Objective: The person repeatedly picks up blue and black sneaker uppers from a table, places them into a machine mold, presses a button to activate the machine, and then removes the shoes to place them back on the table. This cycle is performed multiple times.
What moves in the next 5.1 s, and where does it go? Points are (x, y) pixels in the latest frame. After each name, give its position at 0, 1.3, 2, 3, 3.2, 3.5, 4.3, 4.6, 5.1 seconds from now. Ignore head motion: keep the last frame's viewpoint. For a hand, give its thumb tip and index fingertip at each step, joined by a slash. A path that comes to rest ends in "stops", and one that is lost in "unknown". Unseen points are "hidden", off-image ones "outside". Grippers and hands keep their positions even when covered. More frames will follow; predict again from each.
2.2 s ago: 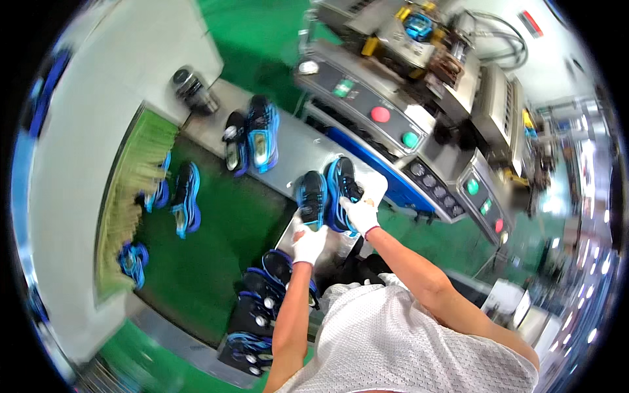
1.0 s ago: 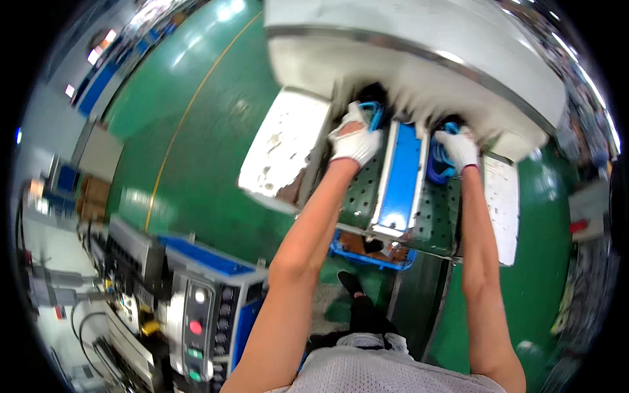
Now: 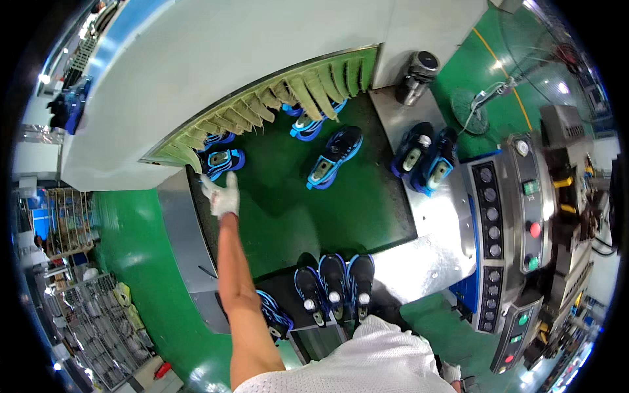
blue and black sneaker: (576, 328) (576, 328) (560, 288) (440, 230) (438, 221) (439, 232) stops
blue and black sneaker: (222, 162) (522, 342) (502, 366) (558, 284) (567, 288) (573, 298) stops
blue and black sneaker: (334, 157) (334, 157) (334, 157) (334, 157) (334, 157) (334, 157) (433, 277) (510, 263) (556, 298)
left hand: (233, 176)/(203, 176) (549, 345)/(564, 340) (559, 288)/(558, 277) (431, 246)/(419, 224) (437, 240)/(423, 219) (402, 190)/(388, 178) (444, 288)/(459, 254) (514, 241)/(522, 207) (509, 237)/(512, 211)
right hand: (443, 363)/(444, 357) (513, 345)/(515, 335) (495, 380)/(494, 376) (558, 274)/(558, 278) (560, 284)/(566, 288) (494, 287)/(520, 274) (478, 292)/(462, 280) (518, 301)/(513, 291) (540, 316)/(541, 302)

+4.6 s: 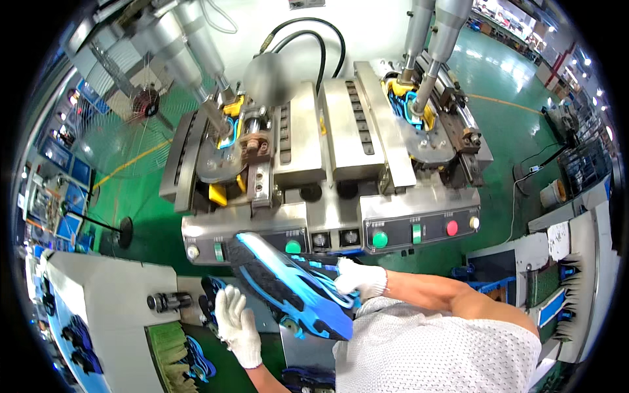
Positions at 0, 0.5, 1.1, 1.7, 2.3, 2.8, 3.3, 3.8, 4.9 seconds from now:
blue and black sneaker: (284, 310) (284, 310) (284, 310) (284, 310) (284, 310) (284, 310) (284, 310) (283, 306) (537, 339)
blue and black sneaker: (230, 131) (230, 131) (230, 131) (238, 141) (202, 156) (258, 329) (271, 337) (276, 327) (534, 293)
blue and black sneaker: (292, 287) (363, 199) (345, 203) (355, 196) (271, 160) (242, 151) (205, 192) (179, 205) (179, 205)
left hand: (248, 308)/(224, 292) (271, 279)/(252, 267) (240, 233)/(229, 216) (244, 151)/(222, 140) (209, 170)/(184, 166) (273, 341)/(252, 341) (296, 337)/(280, 344) (300, 327)/(284, 330) (515, 304)/(518, 277)
right hand: (330, 289)/(325, 285) (389, 221)/(380, 205) (377, 228)/(360, 211) (375, 237)/(364, 222) (312, 187)/(313, 183) (246, 149)/(252, 149) (230, 189)/(230, 163) (298, 310)/(302, 293) (524, 343)/(521, 348)

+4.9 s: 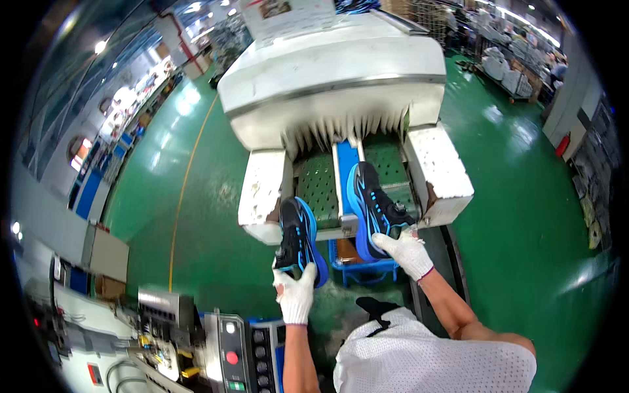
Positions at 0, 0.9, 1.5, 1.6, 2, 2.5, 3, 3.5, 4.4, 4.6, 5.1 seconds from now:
blue and black sneaker: (375, 211) (386, 130) (386, 130) (386, 130) (386, 130) (386, 130) (386, 130) (386, 130) hidden hidden hidden
blue and black sneaker: (299, 242) hidden hidden hidden hidden (315, 146) (315, 146) (315, 146) hidden hidden hidden
blue and black sneaker: (142, 345) (142, 345) (142, 345) (142, 345) (142, 345) (142, 345) (142, 345) (167, 361) outside outside outside
blue and black sneaker: outside outside outside outside outside outside (238, 365) (223, 352) (163, 330) (154, 355) (154, 355)
left hand: (311, 267)/(282, 259) outside outside outside outside outside (176, 370)/(173, 378) (171, 366)/(173, 368) outside outside outside
right hand: (373, 240)/(390, 224) (317, 350)/(302, 341) (315, 367)/(303, 360) (313, 380)/(300, 375) outside outside (253, 367)/(260, 358) (241, 356)/(245, 343) (170, 347)/(165, 333) outside/(192, 385) (288, 391)/(258, 392)

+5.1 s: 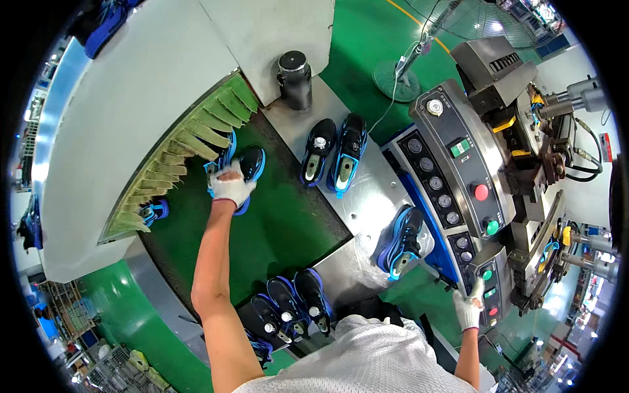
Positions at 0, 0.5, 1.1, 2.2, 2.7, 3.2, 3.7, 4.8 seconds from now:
blue and black sneaker: (537, 106) (537, 106) (537, 106) (537, 106) (494, 106) (534, 129) (363, 237) (361, 230)
blue and black sneaker: (245, 177) (334, 260) (525, 271) (540, 258) (516, 260) (555, 213) (508, 122) (538, 125)
left hand: (252, 179)/(237, 160) (328, 274)/(310, 242) (471, 226)/(475, 209) (517, 144)/(518, 123) (490, 111)/(482, 92) (522, 129)/(503, 108) (347, 261)/(317, 252) (356, 253)/(340, 233)
right hand: (457, 295)/(481, 277) (414, 290)/(413, 279) (519, 296)/(518, 265) (525, 283)/(525, 269) (509, 293)/(508, 270) (541, 230)/(536, 225) (503, 107)/(502, 112) (388, 238)/(398, 241)

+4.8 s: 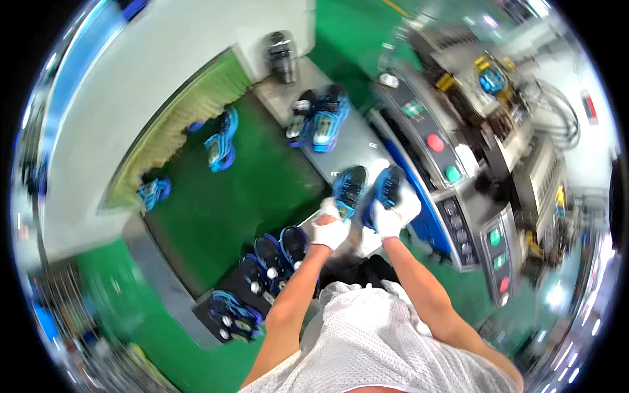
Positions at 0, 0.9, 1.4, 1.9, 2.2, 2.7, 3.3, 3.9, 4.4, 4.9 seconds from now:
blue and black sneaker: (385, 196) outside outside hidden hidden hidden outside stops
blue and black sneaker: (347, 194) (476, 380) (472, 389) hidden hidden hidden (475, 392) stops
blue and black sneaker: (562, 203) (562, 203) (562, 203) (562, 203) (562, 203) (562, 203) (562, 203) (536, 208) (538, 203) (444, 222)
blue and black sneaker: (153, 192) (153, 192) (153, 192) (153, 192) (153, 192) (161, 218) (415, 245) (490, 308) (505, 292) (513, 190)
left hand: (345, 221)/(328, 202) (459, 374)/(476, 360) (459, 388)/(469, 383) (281, 211)/(274, 205) (176, 221)/(153, 227) (154, 221)/(151, 221) (453, 259)/(464, 238) (530, 207)/(525, 189) (536, 196)/(531, 172) (422, 232)/(413, 201)
right hand: (375, 204)/(386, 209) outside outside (427, 297)/(431, 291) (426, 307)/(430, 305) (408, 254)/(413, 245) (413, 265)/(427, 244) (483, 326)/(476, 328) (495, 306)/(492, 311) (518, 188)/(517, 191)

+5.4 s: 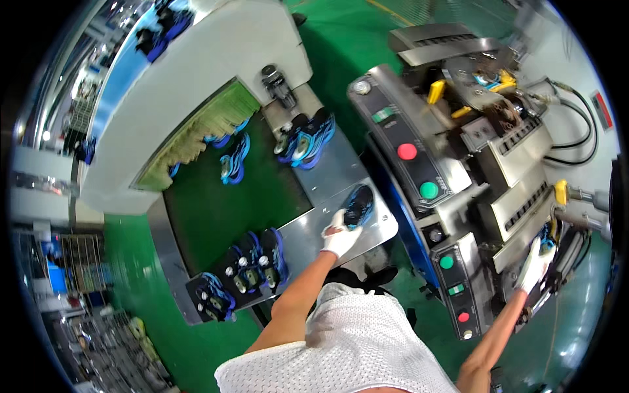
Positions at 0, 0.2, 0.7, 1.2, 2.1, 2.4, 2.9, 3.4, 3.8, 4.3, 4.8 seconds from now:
blue and black sneaker: (488, 82) (488, 82) (488, 82) (488, 82) (488, 82) (488, 82) (488, 82) (478, 99) (466, 86) (333, 183) (322, 199)
blue and black sneaker: (546, 239) (555, 256) (555, 256) (555, 256) (555, 256) (555, 256) (555, 256) (555, 256) (555, 256) (555, 256) hidden
blue and black sneaker: (235, 159) (235, 159) (240, 155) (286, 210) (491, 269) (481, 260) (485, 234) (474, 255) (488, 199) (481, 116) (470, 98)
left hand: (363, 227)/(348, 209) (369, 234)/(356, 209) (244, 158)/(235, 149) (278, 212)/(283, 192) (405, 149)/(403, 123) (407, 140)/(408, 114) (464, 105)/(467, 90) (478, 100)/(470, 79) (448, 94)/(427, 61) (326, 211)/(310, 192) (329, 220)/(317, 207)
right hand: (536, 244)/(547, 246) (453, 257)/(481, 242) (399, 304)/(429, 295) (336, 238)/(325, 237) (491, 310)/(485, 277) (473, 295)/(472, 292) (476, 262)/(481, 245) (471, 281)/(473, 267) (484, 215)/(485, 211) (472, 101)/(474, 108) (471, 85)/(480, 82)

